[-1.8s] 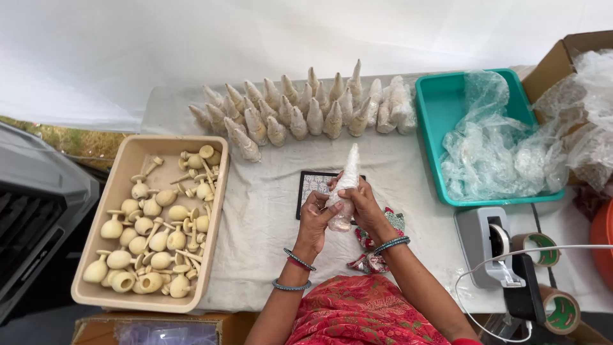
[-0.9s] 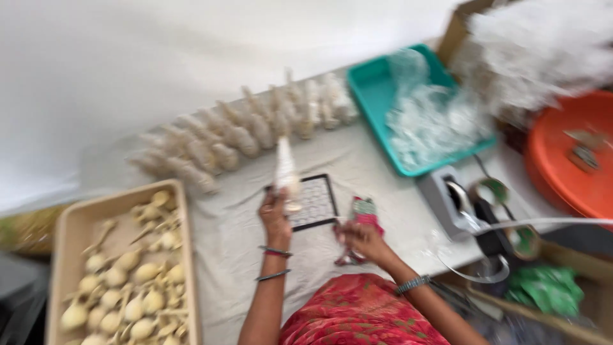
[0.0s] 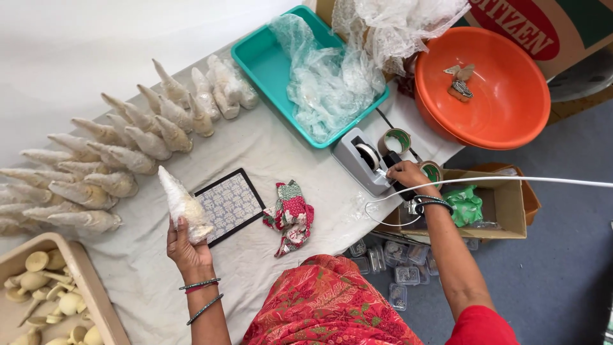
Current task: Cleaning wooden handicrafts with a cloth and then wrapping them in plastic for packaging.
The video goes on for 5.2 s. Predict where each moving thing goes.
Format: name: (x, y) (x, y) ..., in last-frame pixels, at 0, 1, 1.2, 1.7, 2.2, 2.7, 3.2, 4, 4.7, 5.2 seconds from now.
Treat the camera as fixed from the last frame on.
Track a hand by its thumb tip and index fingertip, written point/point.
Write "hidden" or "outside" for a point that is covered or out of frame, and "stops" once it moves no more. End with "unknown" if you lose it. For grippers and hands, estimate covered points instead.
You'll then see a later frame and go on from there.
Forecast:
bubble-wrapped pointed wooden handicraft: (185, 207) (192, 203) (194, 203) (201, 206) (200, 207) (197, 205) (196, 207) (196, 211) (196, 217) (204, 220)
left hand: (182, 219)/(174, 210) (189, 216)/(182, 210) (195, 218)/(189, 213) (201, 219)/(190, 210) (209, 219)/(198, 211) (209, 219)/(191, 215) (194, 224)/(186, 213) (202, 223)/(178, 205) (215, 226)/(175, 217) (216, 232)/(196, 217)
right hand: (388, 173)/(388, 174) (398, 185)/(400, 187) (411, 181)/(414, 183) (260, 223)/(275, 219) (199, 210)/(210, 211) (205, 212)/(217, 203) (224, 201)/(227, 186) (211, 224)/(203, 202) (197, 205)/(206, 201) (200, 209)/(195, 207)

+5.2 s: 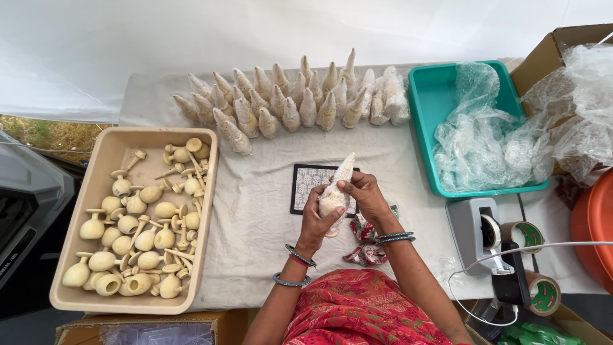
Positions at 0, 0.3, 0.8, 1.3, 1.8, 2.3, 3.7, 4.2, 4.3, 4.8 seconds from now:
bubble-wrapped pointed wooden handicraft: (336, 194) (340, 192) (330, 193) (332, 190) (328, 191) (328, 189) (329, 193) (319, 193) (319, 194) (324, 199)
left hand: (342, 209)/(332, 188) (347, 211)/(334, 192) (338, 211)/(314, 178) (344, 208)/(314, 172) (340, 205)/(327, 187) (340, 205)/(319, 183) (344, 209)/(298, 174) (332, 205)/(317, 185) (331, 207)/(320, 188) (340, 213)/(328, 193)
right hand: (340, 184)/(334, 179) (350, 174)/(333, 160) (330, 188)/(319, 188) (328, 186)/(322, 183) (328, 191)/(322, 175) (330, 190)/(336, 184) (327, 190)/(323, 188) (343, 183)/(335, 175) (348, 181)/(339, 175) (328, 193)/(333, 182)

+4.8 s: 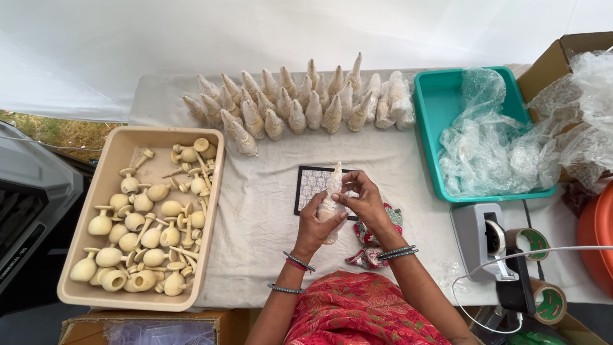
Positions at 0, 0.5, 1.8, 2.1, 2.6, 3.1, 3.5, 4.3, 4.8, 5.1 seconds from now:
bubble-wrapped pointed wooden handicraft: (330, 200) (328, 197) (324, 192) (331, 197) (348, 203) (348, 203) (349, 204) (351, 211) (356, 218) (362, 221)
left hand: (346, 215)/(334, 195) (345, 214)/(324, 191) (332, 203)/(320, 189) (336, 206)/(326, 192) (351, 212)/(343, 195) (350, 211)/(342, 194) (350, 214)/(344, 197) (346, 211)/(347, 198) (348, 214)/(353, 202) (361, 221)/(361, 206)
right hand: (334, 195)/(339, 184) (328, 195)/(330, 188) (353, 252)/(350, 246) (496, 319)/(493, 317) (515, 277)/(516, 280) (528, 305)/(525, 306) (528, 313)/(533, 324) (378, 204)/(381, 203) (372, 203)/(372, 198) (367, 203)/(366, 195)

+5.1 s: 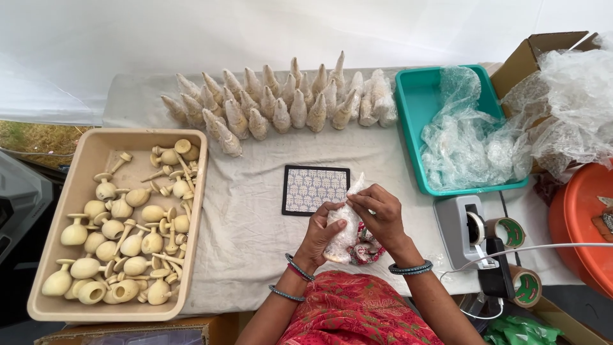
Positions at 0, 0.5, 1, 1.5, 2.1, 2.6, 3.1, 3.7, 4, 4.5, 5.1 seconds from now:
bubble-wrapped pointed wooden handicraft: (345, 221) (341, 211) (344, 212) (338, 207) (340, 226) (328, 235) (327, 223) (329, 217) (312, 195) (311, 193) (321, 195)
left hand: (344, 221)/(344, 206) (354, 228)/(345, 207) (352, 224)/(344, 206) (350, 225)/(339, 204) (334, 229)/(336, 212) (312, 227)/(335, 208) (316, 228)/(327, 197) (338, 228)/(302, 180) (317, 204)/(311, 183) (297, 192)/(306, 180) (317, 207)/(316, 193)
right hand: (350, 204)/(349, 195) (351, 199)/(359, 193) (345, 193)/(359, 186) (354, 202)/(356, 190) (352, 207)/(356, 197) (337, 216)/(329, 214) (349, 205)/(333, 183) (333, 208)/(323, 200) (337, 194)/(331, 177) (324, 199)/(317, 192) (330, 211)/(323, 195)

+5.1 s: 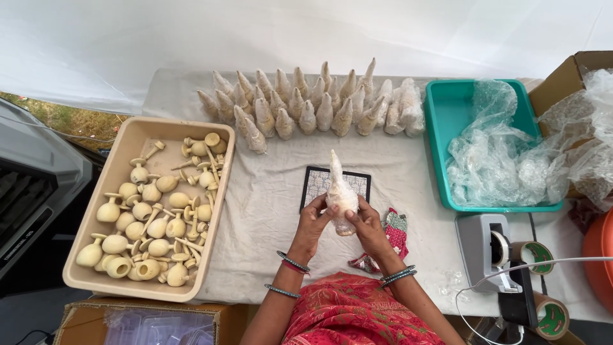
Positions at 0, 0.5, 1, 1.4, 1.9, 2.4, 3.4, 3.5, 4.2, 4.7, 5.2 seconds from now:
bubble-wrapped pointed wooden handicraft: (340, 195) (336, 201) (353, 215) (353, 215) (313, 198) (301, 193) (288, 200) (285, 195) (153, 82) (191, 73) (187, 81)
left hand: (335, 206)/(335, 193) (342, 214)/(326, 193) (343, 225)/(339, 206) (341, 226)/(336, 207) (321, 210)/(318, 195) (308, 205)/(307, 192) (317, 212)/(305, 192) (311, 205)/(303, 194) (174, 98)/(162, 96) (208, 100)/(203, 93) (199, 104)/(195, 85)
right hand: (348, 211)/(343, 194) (335, 215)/(344, 189) (351, 215)/(354, 195) (351, 220)/(350, 212) (324, 220)/(329, 203) (336, 207)/(340, 196) (314, 210)/(317, 196) (308, 206)/(313, 193) (349, 236)/(360, 224) (375, 250)/(378, 245) (365, 238)/(372, 231)

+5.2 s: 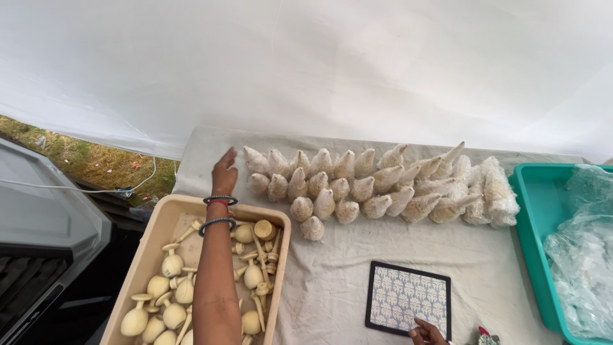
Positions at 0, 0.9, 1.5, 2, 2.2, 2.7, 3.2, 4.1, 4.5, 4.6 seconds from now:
red, green and white patterned cloth: (488, 337) (442, 338) (436, 310) (436, 321) (430, 322) outside outside outside outside outside
small wooden goblet: outside outside outside (162, 335) (196, 336) (384, 326) outside (386, 311) (399, 326) (404, 336)
left hand: (237, 168)/(234, 147) outside (186, 309)/(176, 299) (183, 307)/(174, 298) (192, 297)/(199, 294) (358, 275)/(376, 281) (386, 289)/(395, 279) (359, 280)/(369, 281) (369, 284)/(380, 289) (367, 286)/(377, 297)
right hand: (413, 325)/(419, 316) (428, 344)/(434, 304) (420, 308)/(435, 290) (425, 326)/(433, 302) (430, 324)/(429, 301) (386, 329)/(389, 315) (431, 321)/(443, 303) (438, 316)/(443, 305) (404, 322)/(409, 304) (402, 307)/(401, 294)

